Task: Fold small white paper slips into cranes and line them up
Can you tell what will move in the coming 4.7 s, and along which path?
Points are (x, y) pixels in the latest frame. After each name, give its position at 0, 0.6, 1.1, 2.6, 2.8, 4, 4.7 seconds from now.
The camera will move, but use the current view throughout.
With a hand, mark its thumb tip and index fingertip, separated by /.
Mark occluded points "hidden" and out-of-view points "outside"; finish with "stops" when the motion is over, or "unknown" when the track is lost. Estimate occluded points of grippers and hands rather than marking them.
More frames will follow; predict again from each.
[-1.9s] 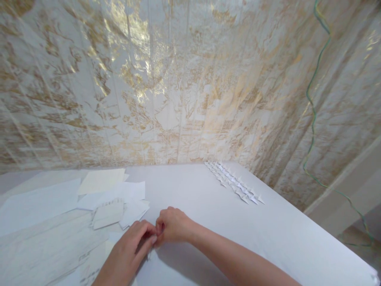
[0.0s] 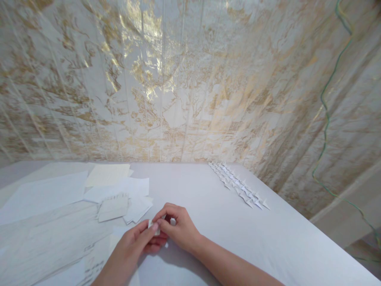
left hand: (162, 222)/(163, 228) (161, 226)/(158, 232) (162, 224)/(161, 228) (154, 220)/(154, 231) (154, 220)/(155, 231) (157, 224)/(156, 231) (146, 241)/(157, 241)
right hand: (158, 222)/(153, 226) (159, 223)/(154, 223) (162, 223)/(151, 228) (153, 220)/(156, 226) (156, 215)/(160, 223) (153, 219)/(162, 222) (165, 209)/(165, 203)

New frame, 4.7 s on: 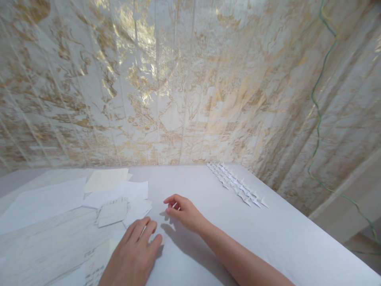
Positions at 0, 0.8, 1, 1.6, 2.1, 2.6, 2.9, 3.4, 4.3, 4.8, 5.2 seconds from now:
small white folded paper slip: hidden (167, 260) (166, 259) (164, 264) (165, 264) (167, 258) (167, 260) (166, 259) (158, 236) (160, 233) (156, 237)
left hand: (146, 244)/(157, 243) (158, 262)/(168, 257) (162, 263)/(165, 265) (160, 264)/(163, 263) (159, 259)/(160, 266) (161, 249)/(161, 261) (165, 249)/(161, 260) (162, 249)/(161, 258) (160, 228)/(163, 233) (167, 233)/(166, 242) (165, 232)/(161, 246)
right hand: (164, 212)/(164, 206) (172, 259)/(172, 257) (170, 265)/(169, 254) (162, 276)/(163, 260) (165, 253)/(167, 256) (170, 250)/(170, 251) (165, 251)/(168, 255) (164, 251)/(167, 253) (164, 235)/(166, 235) (167, 238)/(165, 239) (162, 241)/(161, 241)

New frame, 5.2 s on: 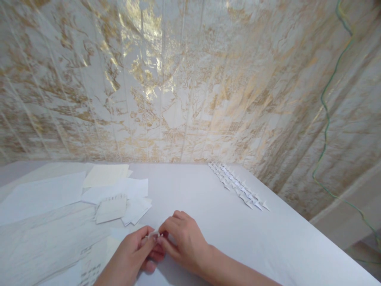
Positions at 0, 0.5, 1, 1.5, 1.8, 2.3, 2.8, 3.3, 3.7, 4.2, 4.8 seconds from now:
small white folded paper slip: (155, 236) (157, 237) (158, 235) (159, 233) (160, 232) (160, 236) (161, 234) (160, 238) (160, 234) (158, 229) (158, 234)
left hand: (165, 232)/(159, 246) (167, 236)/(163, 247) (168, 248)/(167, 248) (167, 233)/(167, 244) (162, 229)/(164, 247) (162, 228)/(163, 246) (165, 230)/(161, 251) (162, 234)/(160, 252) (166, 232)/(164, 248) (158, 226)/(159, 224) (159, 230)/(160, 228)
right hand: (161, 240)/(160, 240) (163, 239)/(164, 240) (162, 236)/(162, 241) (163, 235)/(155, 240) (166, 229)/(162, 230) (162, 222)/(165, 235) (161, 220)/(169, 232) (159, 231)/(168, 241) (164, 227)/(171, 239) (166, 221)/(165, 228) (161, 232)/(161, 236)

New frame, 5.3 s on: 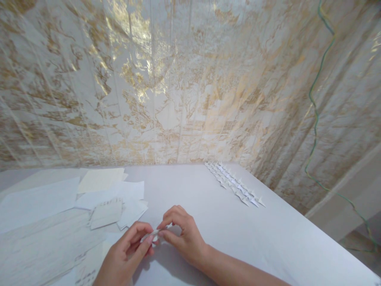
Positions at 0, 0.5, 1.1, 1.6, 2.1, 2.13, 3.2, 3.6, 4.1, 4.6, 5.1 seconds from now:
left hand: (152, 235)/(151, 237) (149, 234)/(147, 239) (152, 236)/(151, 232) (152, 236)/(149, 243) (152, 236)/(147, 245) (151, 236)/(146, 246) (148, 232)/(144, 239) (150, 234)/(148, 237) (153, 235)/(149, 243) (155, 235)/(148, 249) (155, 233)/(148, 245)
right hand: (155, 233)/(158, 234) (159, 230)/(157, 232) (159, 230)/(158, 234) (157, 232)/(159, 239) (163, 236)/(161, 236) (163, 236)/(161, 235) (162, 218)/(168, 224) (155, 233)/(158, 236) (154, 234)/(155, 231) (155, 234)/(156, 236) (156, 234)/(160, 234)

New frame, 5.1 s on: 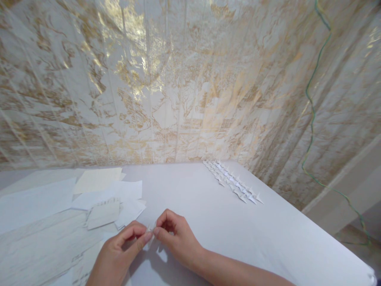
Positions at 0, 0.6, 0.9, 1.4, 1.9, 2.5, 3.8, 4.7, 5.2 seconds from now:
small white folded paper slip: (150, 236) (148, 236) (150, 237) (151, 235) (151, 234) (152, 232) (152, 235) (158, 242) (157, 238)
left hand: (153, 232)/(146, 244) (150, 230)/(146, 241) (151, 232)/(148, 244) (150, 232)/(148, 239) (147, 233)/(146, 236) (147, 235)/(146, 240) (149, 232)/(149, 240) (153, 240)/(148, 252) (157, 238)/(147, 251)
right hand: (154, 232)/(158, 233) (151, 237)/(156, 241) (149, 237)/(157, 240) (147, 236)/(155, 240) (146, 236)/(153, 240) (148, 232)/(150, 237) (149, 231)/(154, 235) (151, 231)/(159, 235) (153, 228)/(159, 233)

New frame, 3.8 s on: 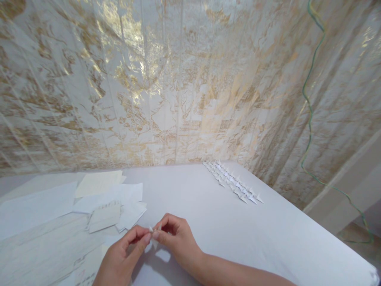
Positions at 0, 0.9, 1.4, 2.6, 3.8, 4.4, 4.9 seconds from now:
small white folded paper slip: (153, 237) (159, 244) (158, 240) (154, 234) stops
left hand: (150, 234)/(150, 242) (154, 242)/(149, 254) (158, 240)/(148, 253) (151, 233)/(149, 239) (153, 229)/(150, 243) (156, 228)/(150, 242) (153, 235)/(150, 245)

